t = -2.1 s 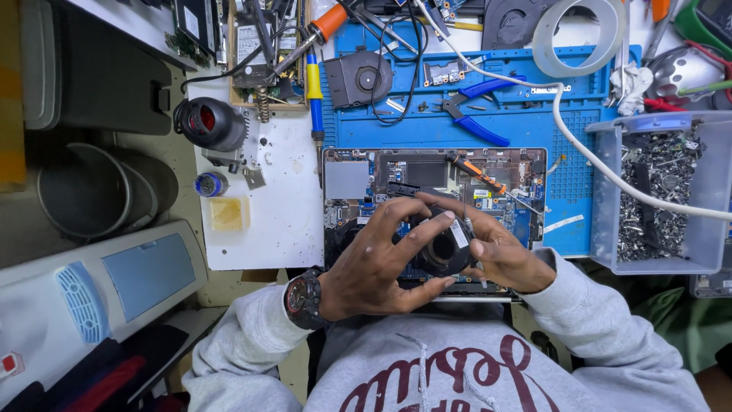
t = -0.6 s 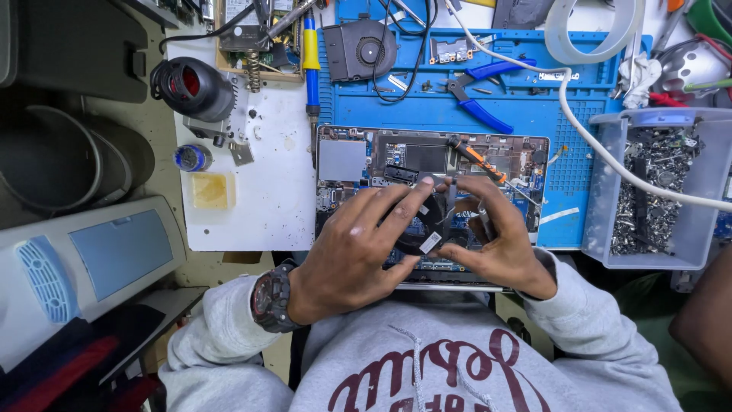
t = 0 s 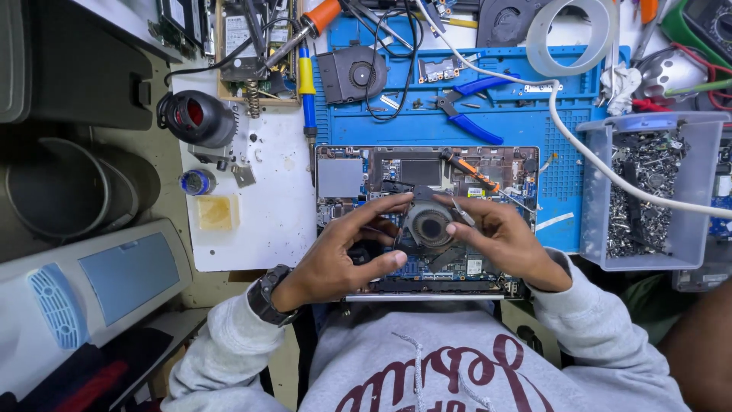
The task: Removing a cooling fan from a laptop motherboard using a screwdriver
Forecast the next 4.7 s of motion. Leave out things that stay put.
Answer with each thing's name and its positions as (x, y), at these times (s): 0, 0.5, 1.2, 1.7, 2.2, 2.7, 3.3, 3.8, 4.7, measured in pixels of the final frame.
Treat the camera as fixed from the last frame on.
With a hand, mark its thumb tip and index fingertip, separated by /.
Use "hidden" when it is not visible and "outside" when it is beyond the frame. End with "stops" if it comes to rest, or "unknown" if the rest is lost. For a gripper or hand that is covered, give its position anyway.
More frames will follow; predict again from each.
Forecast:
grey laptop cooling fan with rotor: (430, 228) (428, 224) (433, 225) (433, 225) (433, 225) (433, 225) (433, 225) (433, 225) (459, 237)
black and silver fan cover plate with round hole: (373, 238) (395, 235) (399, 235) (401, 234) (408, 233) (389, 226) (387, 236) (399, 232) (369, 230)
slim silver metal craft knife: (462, 213) (465, 214) (471, 218) (452, 236) (504, 236) hidden hidden (461, 191) (446, 190)
left hand: (401, 261)/(408, 195) (381, 239)/(402, 211) (407, 256)/(408, 203) (410, 255)/(407, 203) (411, 254)/(412, 201) (393, 247)/(382, 196) (377, 259)/(391, 211) (419, 259)/(412, 209) (460, 261)/(463, 217)
right hand: (449, 225)/(434, 194) (445, 219)/(438, 202) (467, 222)/(450, 206) (455, 241)/(430, 220) (490, 238)/(468, 218) (534, 236)/(507, 219) (512, 242)/(494, 221) (485, 206)/(471, 186) (497, 222)/(448, 205)

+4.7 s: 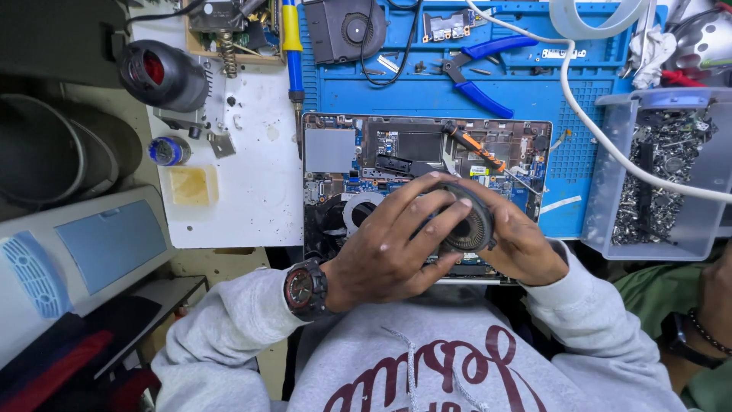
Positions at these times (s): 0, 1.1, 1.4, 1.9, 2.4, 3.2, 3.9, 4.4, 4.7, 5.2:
grey laptop cooling fan with rotor: (462, 223) (450, 226) (452, 230) (449, 231) (453, 229) (447, 235) (452, 233) (459, 229) (457, 230) (448, 245)
left hand: (463, 251)/(470, 204) (450, 259)/(452, 214) (450, 257)/(450, 228) (438, 258)/(447, 231) (444, 251)/(458, 226) (435, 251)/(444, 228) (444, 250)/(451, 228) (439, 240)/(460, 220) (436, 241)/(452, 222) (439, 258)/(458, 233)
right hand: (505, 209)/(451, 187) (467, 254)/(444, 179) (467, 264)/(448, 190) (459, 267)/(449, 196) (464, 259)/(451, 191) (454, 257)/(450, 209) (462, 257)/(459, 208) (465, 252)/(471, 201) (462, 253)/(462, 204) (455, 269)/(449, 209)

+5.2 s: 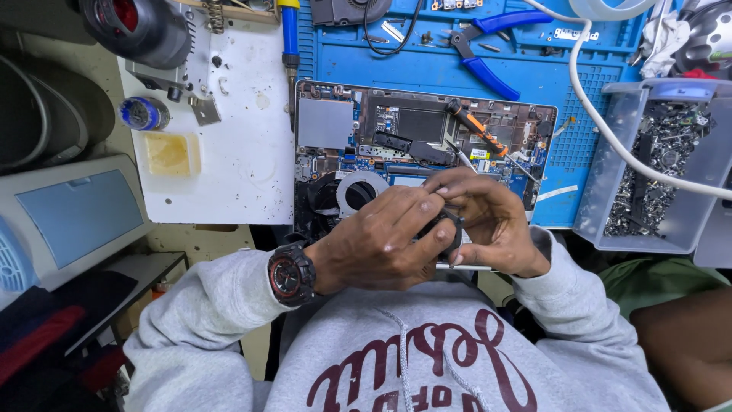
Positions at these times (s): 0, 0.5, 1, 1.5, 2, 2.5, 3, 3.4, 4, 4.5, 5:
grey laptop cooling fan with rotor: (446, 232) (448, 236) (452, 231) (458, 231) (454, 227) (447, 235) (470, 249) (471, 252) (481, 233) (463, 224) (457, 233)
left hand: (438, 246)/(459, 220) (439, 246)/(456, 226) (448, 252)/(460, 236) (450, 245)/(466, 234) (451, 235)/(462, 230) (452, 246)/(452, 234) (451, 283)/(451, 282) (467, 274)/(445, 278) (470, 243)/(480, 217) (459, 244)/(445, 242) (452, 244)/(450, 228)
right hand: (452, 258)/(449, 195) (454, 260)/(452, 198) (466, 268)/(450, 188) (476, 267)/(442, 190) (465, 256)/(438, 179) (455, 263)/(435, 184) (464, 302)/(473, 196) (477, 308)/(481, 204) (482, 283)/(477, 186) (477, 274)/(461, 181) (470, 280)/(452, 190)

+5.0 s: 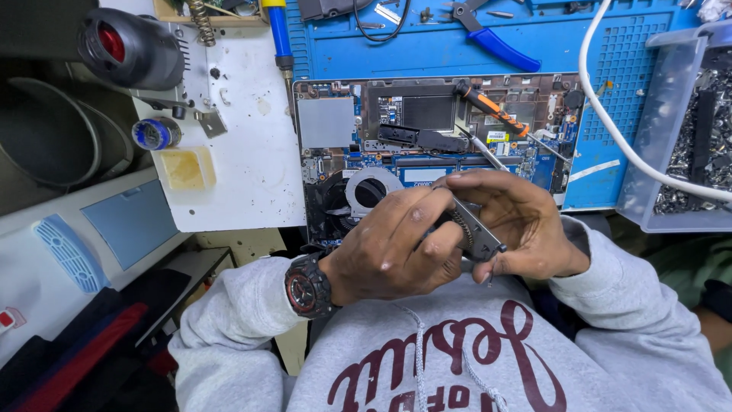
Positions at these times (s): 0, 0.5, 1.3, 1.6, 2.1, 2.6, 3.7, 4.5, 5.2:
grey laptop cooling fan with rotor: (465, 228) (471, 233) (468, 237) (472, 228) (471, 222) (468, 217) (425, 194) (420, 182) (415, 179)
slim silver metal craft knife: (486, 152) (486, 152) (486, 152) (486, 152) (486, 152) (486, 152) (486, 152) (486, 152) (482, 169)
left hand: (458, 242)/(453, 226) (460, 247)/(461, 216) (453, 248)/(457, 223) (472, 242)/(465, 209) (464, 250)/(462, 197) (466, 257)/(462, 190) (388, 217)/(454, 169) (442, 223)/(428, 140) (420, 211)/(422, 133)
right hand: (484, 277)/(461, 179) (484, 277)/(456, 184) (483, 279)/(455, 194) (504, 264)/(462, 179) (524, 242)/(464, 178) (507, 239)/(466, 171) (485, 178)/(474, 155) (521, 137)/(531, 135) (489, 176)/(487, 165)

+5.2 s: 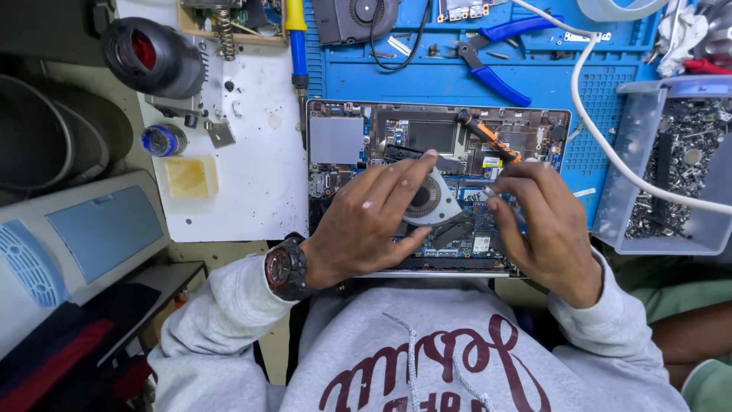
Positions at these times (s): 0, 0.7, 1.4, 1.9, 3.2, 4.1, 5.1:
grey laptop cooling fan with rotor: (426, 197) (426, 188) (440, 195) (446, 203) (446, 179) (437, 240) (414, 212)
slim silver metal craft knife: (487, 190) (525, 192) (521, 195) (526, 206) (536, 191) (488, 167) (497, 185)
left hand: (427, 227)/(436, 154) (424, 201)/(430, 164) (434, 208)/(448, 183) (456, 219)/(451, 200) (445, 184)/(444, 174) (448, 282)/(461, 213) (427, 247)/(427, 172)
right hand: (492, 197)/(490, 187) (508, 211)/(504, 193) (495, 212)/(497, 200) (500, 221)/(505, 210) (541, 206)/(535, 196) (498, 185)/(502, 168) (564, 191)/(567, 175)

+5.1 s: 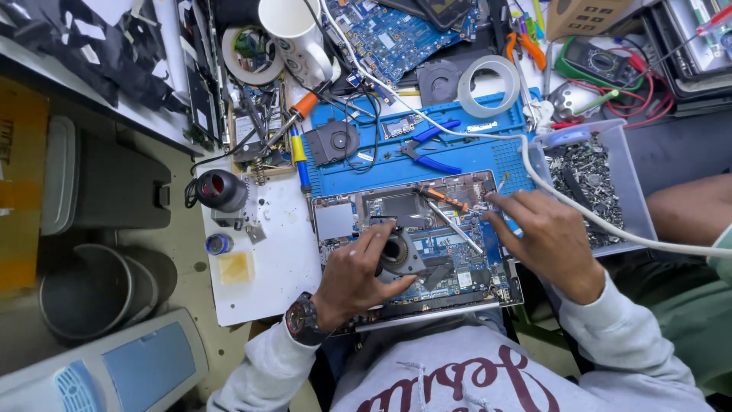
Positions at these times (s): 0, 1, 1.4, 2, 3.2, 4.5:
grey laptop cooling fan with rotor: (396, 252) (396, 254) (397, 254) (398, 254) (413, 252) (412, 232)
thin yellow-handled tool: (407, 93) hidden hidden hidden (470, 263) (436, 258)
left hand: (413, 278)/(397, 222) (415, 278)/(392, 217) (415, 277)/(393, 218) (417, 277)/(394, 217) (427, 278)/(416, 222) (436, 249)/(407, 232)
right hand: (489, 212)/(488, 202) (413, 90)/(410, 93) (409, 93)/(419, 98) (429, 98)/(409, 97) (484, 273)/(474, 263) (464, 279)/(453, 264)

